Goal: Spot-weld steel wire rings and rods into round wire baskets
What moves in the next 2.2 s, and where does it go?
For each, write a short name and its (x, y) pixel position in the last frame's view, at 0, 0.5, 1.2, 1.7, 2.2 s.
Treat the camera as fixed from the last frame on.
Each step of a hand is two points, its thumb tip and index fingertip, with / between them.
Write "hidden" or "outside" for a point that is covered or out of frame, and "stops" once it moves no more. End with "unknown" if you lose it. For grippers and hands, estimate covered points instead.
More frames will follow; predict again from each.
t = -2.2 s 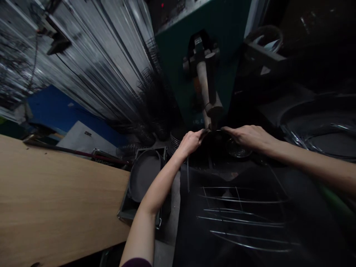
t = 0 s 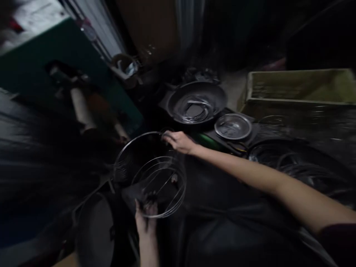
round steel wire basket: (151, 175) (143, 169) (133, 162) (126, 162) (126, 164)
small steel wire piece: hidden hidden (141, 145) (131, 147) (130, 148)
right hand: (166, 137)/(163, 139) (217, 127)/(220, 132) (141, 146)/(146, 146) (130, 148)/(133, 148) (132, 149)/(131, 149)

